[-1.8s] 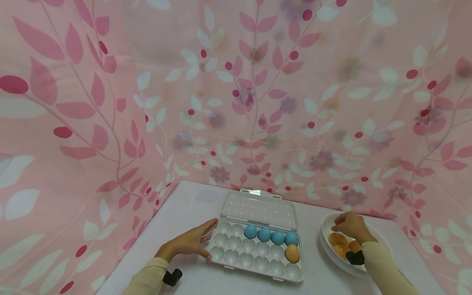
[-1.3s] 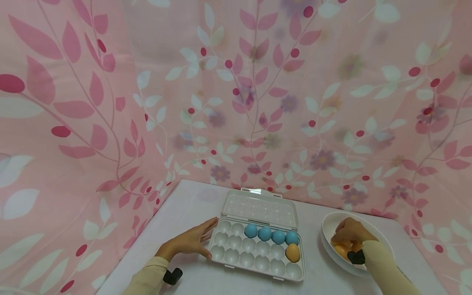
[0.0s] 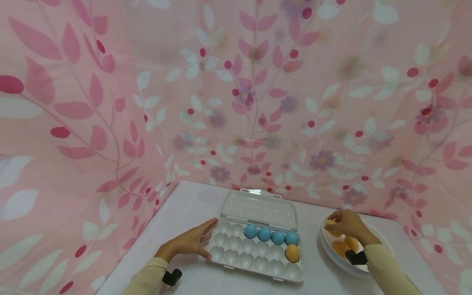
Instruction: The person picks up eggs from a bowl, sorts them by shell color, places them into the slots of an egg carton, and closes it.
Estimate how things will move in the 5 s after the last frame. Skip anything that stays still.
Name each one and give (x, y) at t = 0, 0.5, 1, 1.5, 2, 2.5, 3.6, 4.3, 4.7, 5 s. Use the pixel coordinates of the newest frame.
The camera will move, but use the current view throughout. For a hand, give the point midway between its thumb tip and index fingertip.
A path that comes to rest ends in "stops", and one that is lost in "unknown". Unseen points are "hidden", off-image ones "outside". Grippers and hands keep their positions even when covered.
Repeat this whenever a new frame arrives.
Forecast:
orange egg: (333, 227) (313, 222) (295, 227) (286, 238) (281, 243) (279, 247) (278, 250) stops
right hand: (327, 226) (308, 220) (290, 226) (280, 236) (276, 242) (276, 245) (301, 223) (340, 220) (344, 230) (346, 238)

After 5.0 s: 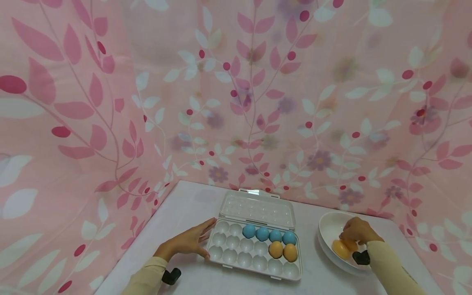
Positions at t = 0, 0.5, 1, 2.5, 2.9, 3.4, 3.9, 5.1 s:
orange egg: (350, 243) (350, 245) (349, 243) (293, 214) (279, 221) (266, 234) (262, 242) (260, 245)
right hand: (342, 237) (344, 242) (344, 240) (289, 214) (274, 221) (263, 234) (258, 242) (256, 245)

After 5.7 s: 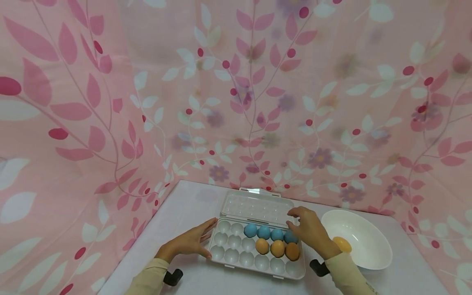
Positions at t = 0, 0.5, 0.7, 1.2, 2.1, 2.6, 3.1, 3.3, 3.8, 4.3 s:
orange egg: (341, 245) (341, 245) (341, 245) (341, 245) (340, 243) (330, 225) (304, 214) (291, 216) (266, 230) (252, 239)
right hand: (286, 221) (318, 211) (332, 213) (336, 233) (338, 242) (327, 225) (300, 216) (287, 218) (261, 230) (247, 240)

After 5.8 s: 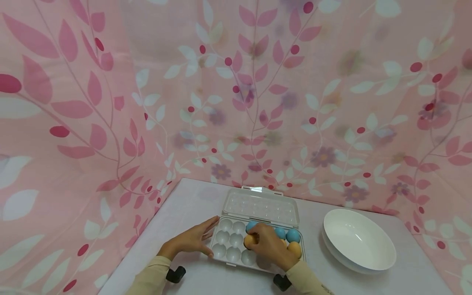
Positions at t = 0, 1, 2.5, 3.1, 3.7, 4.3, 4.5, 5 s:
white plastic egg carton with hinged lid: (259, 233) (259, 233) (259, 233) (259, 232) (261, 227) (261, 234) (260, 240) (258, 246)
left hand: (214, 237) (218, 209) (225, 196) (227, 193) (226, 179) (229, 183) (233, 197) (237, 232)
right hand: (246, 240) (288, 198) (297, 204) (297, 202) (303, 187) (301, 195) (296, 208) (281, 239)

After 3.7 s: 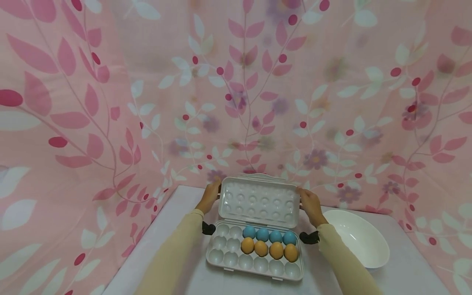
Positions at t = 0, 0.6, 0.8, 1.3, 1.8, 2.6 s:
white plastic egg carton with hinged lid: (257, 230) (257, 236) (256, 242) (254, 248) stops
left hand: (222, 184) (224, 188) (228, 201) (233, 235) (234, 261) (233, 266)
right hand: (297, 189) (294, 196) (290, 209) (276, 241) (270, 265) (269, 269)

